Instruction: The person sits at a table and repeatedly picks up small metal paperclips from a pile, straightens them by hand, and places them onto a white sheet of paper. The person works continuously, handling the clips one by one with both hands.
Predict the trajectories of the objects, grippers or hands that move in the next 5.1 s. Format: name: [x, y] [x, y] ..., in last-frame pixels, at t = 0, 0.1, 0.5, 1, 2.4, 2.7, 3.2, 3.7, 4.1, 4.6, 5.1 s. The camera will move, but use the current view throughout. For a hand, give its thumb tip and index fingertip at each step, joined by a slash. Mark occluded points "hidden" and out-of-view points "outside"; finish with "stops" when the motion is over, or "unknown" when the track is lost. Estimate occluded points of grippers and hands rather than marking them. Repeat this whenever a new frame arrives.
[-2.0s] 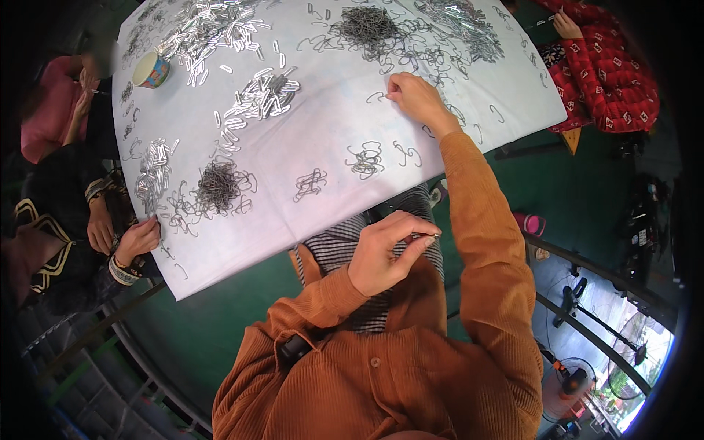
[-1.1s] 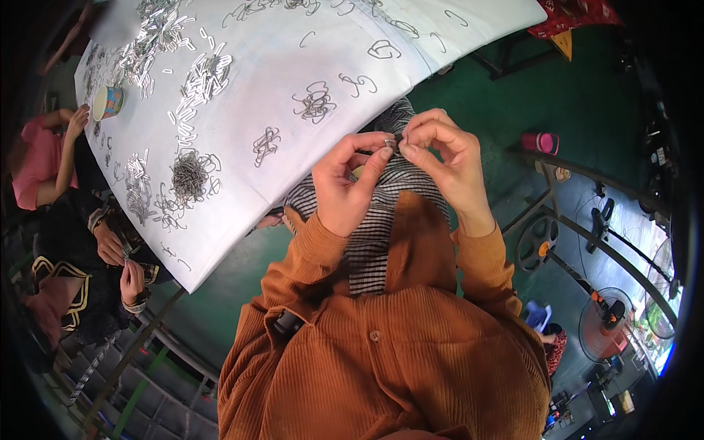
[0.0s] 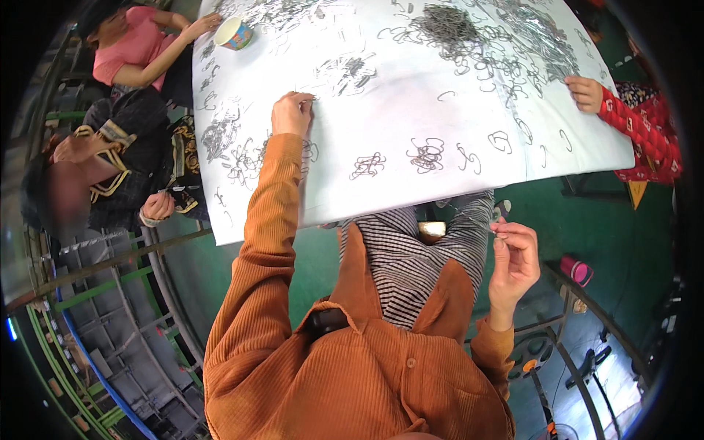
long metal link chain: [484, 225] [479, 223] [463, 209] [486, 213] [516, 235] [526, 238] [574, 294] [587, 284] [596, 268] [579, 339] [505, 434]
shiny oblong metal clip: hidden hidden [343, 102] [472, 204] hidden hidden hidden hidden hidden hidden hidden
left hand: [303, 101]/[308, 97] [307, 99]/[311, 97] [341, 118]/[347, 107] [468, 212]/[473, 199] [470, 206]/[475, 195] [483, 219]/[491, 209] [515, 182]/[525, 174] [508, 188]/[534, 162] [519, 174]/[548, 157] [521, 170]/[552, 152] [510, 160]/[549, 145]
right hand: [496, 236]/[501, 238] [490, 234]/[495, 236] [473, 224]/[477, 225] [473, 222]/[478, 221] [482, 212]/[484, 209] [500, 219]/[501, 215] [608, 341]/[610, 341] [633, 329]/[635, 324] [641, 329]/[643, 323] unknown

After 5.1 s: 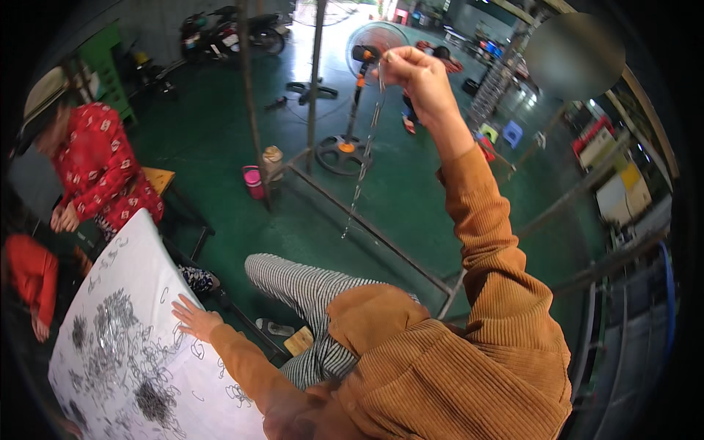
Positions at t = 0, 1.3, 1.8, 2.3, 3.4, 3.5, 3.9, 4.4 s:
long metal link chain: [366, 152] [494, 117] hidden hidden [464, 159] [464, 159] [461, 151] hidden
left hand: [210, 315]/[179, 293] [203, 326]/[177, 297] [200, 322]/[178, 295] [198, 323]/[177, 296] [198, 325]/[175, 298] [198, 325]/[175, 299] [205, 323]/[179, 298] [220, 321]/[199, 309]
right hand: [386, 56]/[380, 59] [551, 12]/[546, 12] unknown

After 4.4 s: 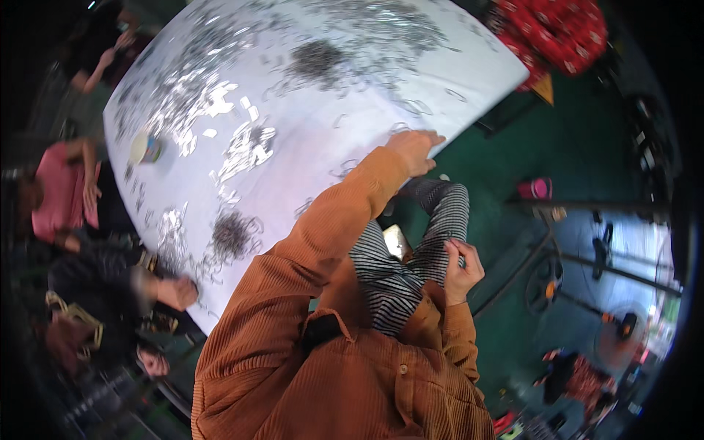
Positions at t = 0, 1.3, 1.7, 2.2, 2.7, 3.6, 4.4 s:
short metal link chain: hidden [410, 237] [425, 231] [408, 236] [406, 236] [407, 215] [413, 226]
curved wire hook: [339, 121] [339, 121] [339, 121] [339, 121] [336, 124] [418, 209] hidden
left hand: [427, 163]/[438, 138] [390, 206]/[391, 196] [420, 237]/[420, 226] [401, 242]/[404, 233] [401, 240]/[403, 231] [398, 222]/[396, 212] [249, 161]/[244, 155]
right hand: [451, 243]/[454, 243] [412, 238]/[419, 238] [424, 236]/[431, 241] [416, 204]/[415, 201] [343, 120]/[342, 117] [413, 219]/[417, 216] [420, 229]/[422, 227]

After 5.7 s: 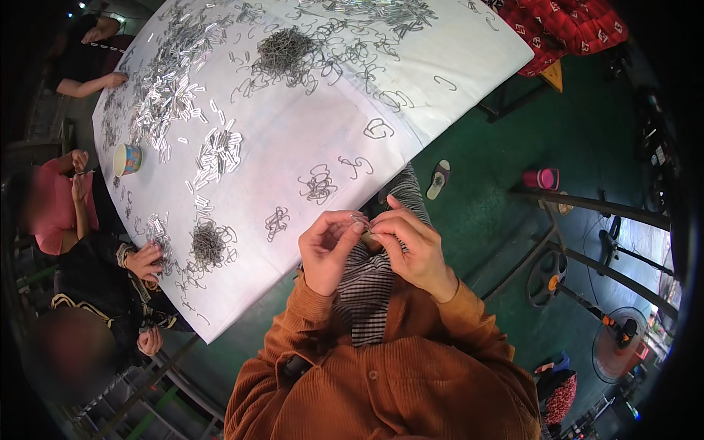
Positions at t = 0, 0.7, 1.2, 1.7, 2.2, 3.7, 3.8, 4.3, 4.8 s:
short metal link chain: [367, 228] [363, 227] [372, 251] [384, 257] [388, 258] [376, 233] [369, 234] [364, 237] [358, 236]
curved wire hook: hidden hidden hidden [322, 109] [310, 114] [381, 232] hidden hidden hidden
shiny oblong metal clip: hidden hidden hidden hidden hidden hidden hidden [225, 153] [345, 208]
left hand: [358, 226]/[357, 217] [355, 231]/[355, 224] [369, 254]/[370, 245] [382, 263]/[382, 254] [382, 262]/[384, 254] [375, 241]/[367, 211] [337, 224]/[333, 201] [229, 158]/[225, 149] [343, 217]/[342, 206]
right hand: [379, 231]/[379, 229] [365, 241]/[372, 233] [421, 131]/[419, 123] [374, 91]/[362, 76] [320, 107]/[317, 105] [385, 234]/[390, 230] [387, 238]/[391, 234] [376, 245]/[381, 240] [366, 239]/[369, 234]

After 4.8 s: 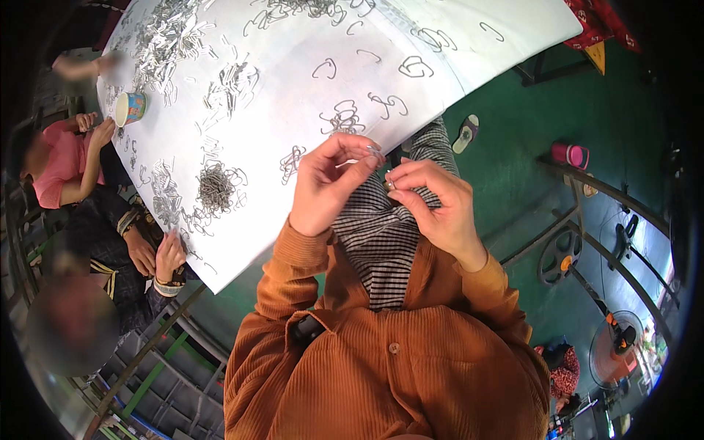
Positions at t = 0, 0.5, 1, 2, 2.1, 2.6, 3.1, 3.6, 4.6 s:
short metal link chain: [389, 185] [389, 171] [399, 185] [409, 178] [408, 179] [409, 179] [406, 180] [405, 185] [394, 176]
curved wire hook: [368, 55] [368, 55] [370, 54] [427, 179] [426, 180] [414, 176] hidden hidden hidden
shiny oblong metal clip: [375, 152] [385, 167] hidden hidden hidden hidden hidden hidden hidden
left hand: [373, 162]/[372, 149] [386, 175]/[385, 165] [394, 194]/[393, 184] [404, 186]/[404, 178] [405, 187]/[403, 178] [405, 188]/[406, 173] [213, 148]/[206, 142] [231, 119]/[233, 109] [387, 170]/[382, 150]
right hand: [397, 189]/[401, 184] [399, 182]/[403, 177] [387, 55]/[391, 55] [429, 187]/[432, 183] [427, 186]/[430, 182] [418, 181]/[421, 175] [426, 188]/[431, 185] [425, 190]/[429, 187] [403, 180]/[404, 175]

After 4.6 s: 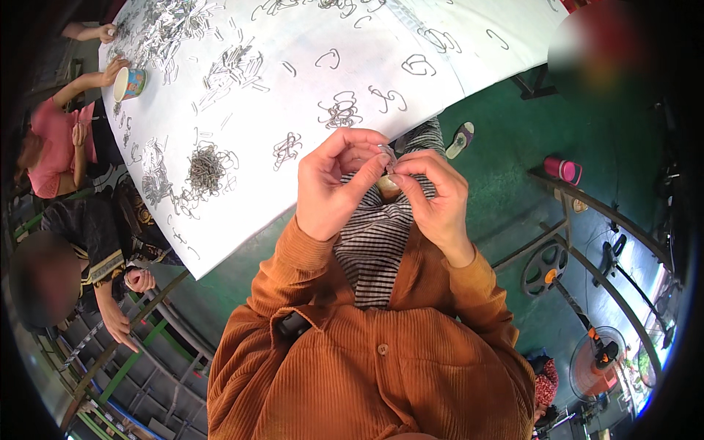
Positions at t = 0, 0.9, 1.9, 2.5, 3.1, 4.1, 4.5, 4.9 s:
short metal link chain: [389, 168] [398, 171] [417, 166] [395, 169] [394, 174] [394, 184] [392, 178] [389, 177]
curved wire hook: [328, 59] [327, 61] [425, 162] hidden hidden hidden hidden hidden
curved wire hook: hidden hidden [340, 60] [340, 60] [340, 60] [335, 69] [370, 77] [332, 73]
shiny oblong metal clip: [289, 68] [289, 68] [289, 68] [289, 68] [383, 124] hidden hidden hidden
left hand: [383, 161]/[380, 141] [389, 178]/[394, 166] [407, 175]/[406, 160] [289, 91]/[288, 80] [377, 135]/[380, 118] [386, 189]/[388, 180] [382, 184]/[383, 174] [382, 182]/[382, 174]
right hand: [398, 173]/[400, 169] [334, 51]/[336, 48] [427, 170]/[429, 168] [417, 178]/[421, 177] [403, 174]/[407, 171] [348, 64]/[348, 59] [378, 76]/[377, 73] [343, 77]/[343, 74]

